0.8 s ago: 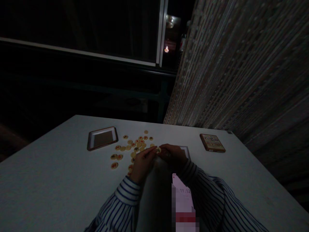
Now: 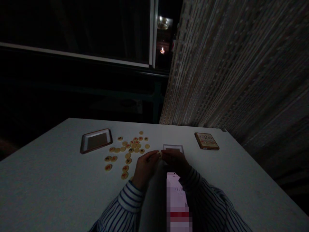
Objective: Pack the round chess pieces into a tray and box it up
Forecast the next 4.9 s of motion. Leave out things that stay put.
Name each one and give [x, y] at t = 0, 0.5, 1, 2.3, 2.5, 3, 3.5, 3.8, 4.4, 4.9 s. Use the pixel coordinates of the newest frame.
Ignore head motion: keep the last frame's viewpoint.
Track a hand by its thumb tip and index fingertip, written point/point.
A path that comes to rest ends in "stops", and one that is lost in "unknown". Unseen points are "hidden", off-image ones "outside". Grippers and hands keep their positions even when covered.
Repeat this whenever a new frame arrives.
round wooden chess piece: [160, 154] [168, 154] [173, 153] [176, 155] [176, 156] [176, 155] [175, 155] [175, 155] [175, 155] hidden
left hand: [160, 154]/[160, 152] [167, 153]/[166, 152] [174, 151]/[174, 151] [175, 156]/[175, 155] [174, 156]/[175, 156] [174, 155]/[173, 154] [175, 157]/[175, 155] stops
right hand: [163, 157]/[160, 154] [177, 156]/[174, 155] [182, 155]/[178, 159] [178, 158]/[175, 155] [178, 159]/[174, 155] [177, 159]/[175, 155] [177, 159]/[174, 155] [177, 160]/[174, 155] [178, 159]/[175, 155] [177, 161]/[176, 153]

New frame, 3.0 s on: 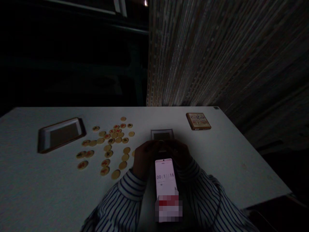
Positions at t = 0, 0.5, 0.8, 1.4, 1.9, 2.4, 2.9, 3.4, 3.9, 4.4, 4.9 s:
left hand: [160, 143]/[160, 142] [162, 145]/[162, 143] [162, 146]/[161, 144] [162, 146]/[163, 143] [162, 144]/[163, 144] [162, 144]/[163, 144] [153, 143]/[152, 139] [152, 145]/[152, 140] stops
right hand: [165, 147]/[162, 142] [164, 147]/[161, 143] [165, 149]/[161, 143] [166, 147]/[163, 142] [165, 149]/[163, 141] [165, 149]/[162, 143] [171, 145]/[168, 141] [177, 145]/[173, 141] [173, 147]/[173, 145] [172, 147]/[173, 146] [174, 143]/[172, 143]

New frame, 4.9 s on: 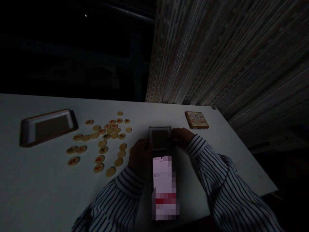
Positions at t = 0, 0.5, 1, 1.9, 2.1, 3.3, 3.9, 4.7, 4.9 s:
right hand: [172, 142]/[170, 141] [172, 144]/[171, 145] [171, 145]/[170, 145] [172, 145]/[171, 145] [172, 145]/[172, 145] [173, 144]/[173, 146] [173, 144]/[172, 146] [180, 137]/[176, 135] [181, 138]/[178, 135]

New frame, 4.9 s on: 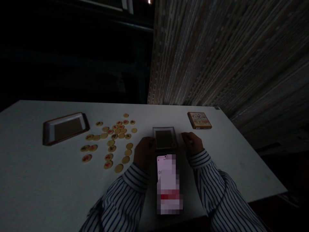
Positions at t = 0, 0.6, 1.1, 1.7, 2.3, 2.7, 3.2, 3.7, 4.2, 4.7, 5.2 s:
round wooden chess piece with dark character: [128, 136] [128, 136] [128, 136] hidden hidden [128, 136] [130, 134] [140, 138] [153, 141] [161, 139] hidden
left hand: [155, 142]/[155, 140] [151, 141]/[153, 139] [120, 137]/[121, 133] [126, 141]/[126, 136] [126, 140]/[127, 136] [124, 138]/[126, 133] [125, 139]/[127, 132] [138, 143]/[138, 135] [154, 145]/[152, 141] [166, 140]/[161, 139] [166, 140]/[165, 140]
right hand: [184, 137]/[181, 135] [184, 136]/[181, 135] [169, 134]/[167, 133] [138, 137]/[136, 134] [133, 140]/[131, 138] [132, 136]/[126, 136] [135, 135]/[126, 133] [145, 140]/[138, 137] [162, 148]/[155, 141] [170, 145]/[163, 138] [170, 143]/[165, 140]

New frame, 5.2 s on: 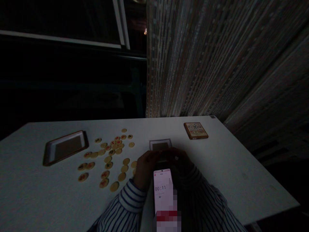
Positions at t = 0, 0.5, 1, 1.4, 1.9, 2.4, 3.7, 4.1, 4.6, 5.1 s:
left hand: [161, 154]/[161, 153] [160, 154]/[160, 154] [161, 154]/[164, 151] [160, 154]/[162, 151] [154, 153]/[155, 150] [151, 155]/[152, 150] stops
right hand: [165, 157]/[161, 153] [165, 155]/[163, 153] [164, 158]/[161, 151] [164, 158]/[160, 151] [167, 154]/[162, 151] [170, 156]/[165, 152] [167, 158]/[167, 157] stops

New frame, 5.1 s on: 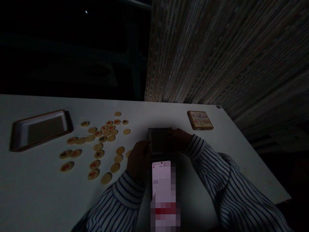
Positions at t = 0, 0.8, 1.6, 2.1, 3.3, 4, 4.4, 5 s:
right hand: [166, 149]/[165, 147] [166, 149]/[165, 148] [166, 149]/[165, 148] [166, 151]/[164, 150] [166, 150]/[163, 149] [176, 149]/[172, 146] [176, 148]/[174, 140] [175, 151]/[173, 142]

